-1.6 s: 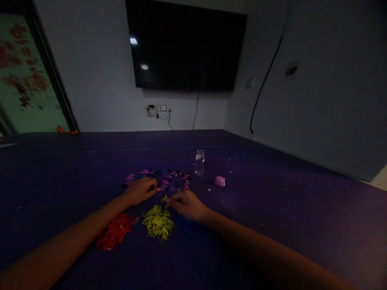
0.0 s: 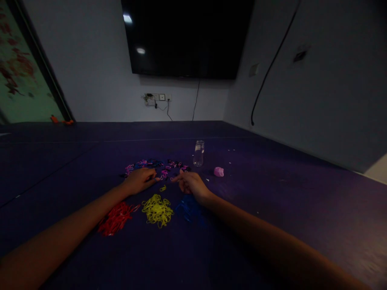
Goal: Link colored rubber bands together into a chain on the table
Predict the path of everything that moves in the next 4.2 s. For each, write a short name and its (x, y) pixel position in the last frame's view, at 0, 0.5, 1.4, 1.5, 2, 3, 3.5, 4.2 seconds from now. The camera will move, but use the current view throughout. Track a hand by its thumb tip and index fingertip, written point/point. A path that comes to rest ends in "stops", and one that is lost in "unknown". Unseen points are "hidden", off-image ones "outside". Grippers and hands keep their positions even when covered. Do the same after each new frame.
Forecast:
left hand: (160, 180)/(151, 182) (160, 180)/(152, 182) (147, 167)/(149, 177) (137, 158)/(142, 166) (136, 165)/(138, 164) (136, 168)/(140, 166) (135, 168)/(140, 163) (131, 167)/(137, 162)
right hand: (179, 168)/(170, 182) (171, 191)/(157, 194) (179, 179)/(172, 179) (176, 172)/(169, 172) (145, 168)/(138, 167) (143, 170)/(137, 171) unknown

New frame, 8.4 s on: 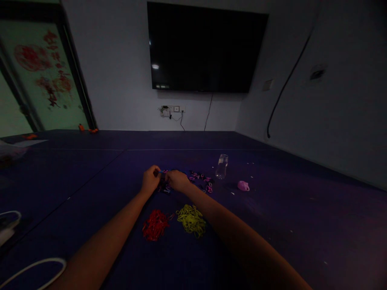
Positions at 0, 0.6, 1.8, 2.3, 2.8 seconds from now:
small bunch of blue bands: (159, 172) hidden (163, 172) (199, 189) (219, 209)
left hand: (159, 174)/(160, 174) (159, 174)/(160, 174) (164, 171)/(161, 174) (198, 188)/(197, 191) (212, 212)/(225, 209)
right hand: (170, 181)/(165, 182) (175, 177)/(171, 177) (183, 180)/(177, 180) (220, 202)/(215, 204) (233, 217)/(231, 214)

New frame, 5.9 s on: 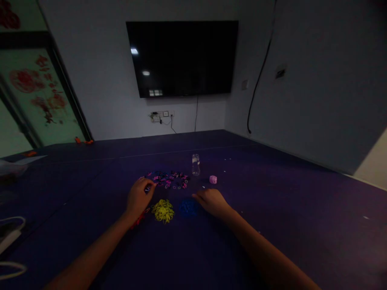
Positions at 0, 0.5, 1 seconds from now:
left hand: (155, 184)/(154, 187) (145, 185)/(145, 188) (148, 188)/(149, 190)
right hand: (194, 196)/(200, 201) (172, 183)/(170, 186) (154, 190)/(154, 192)

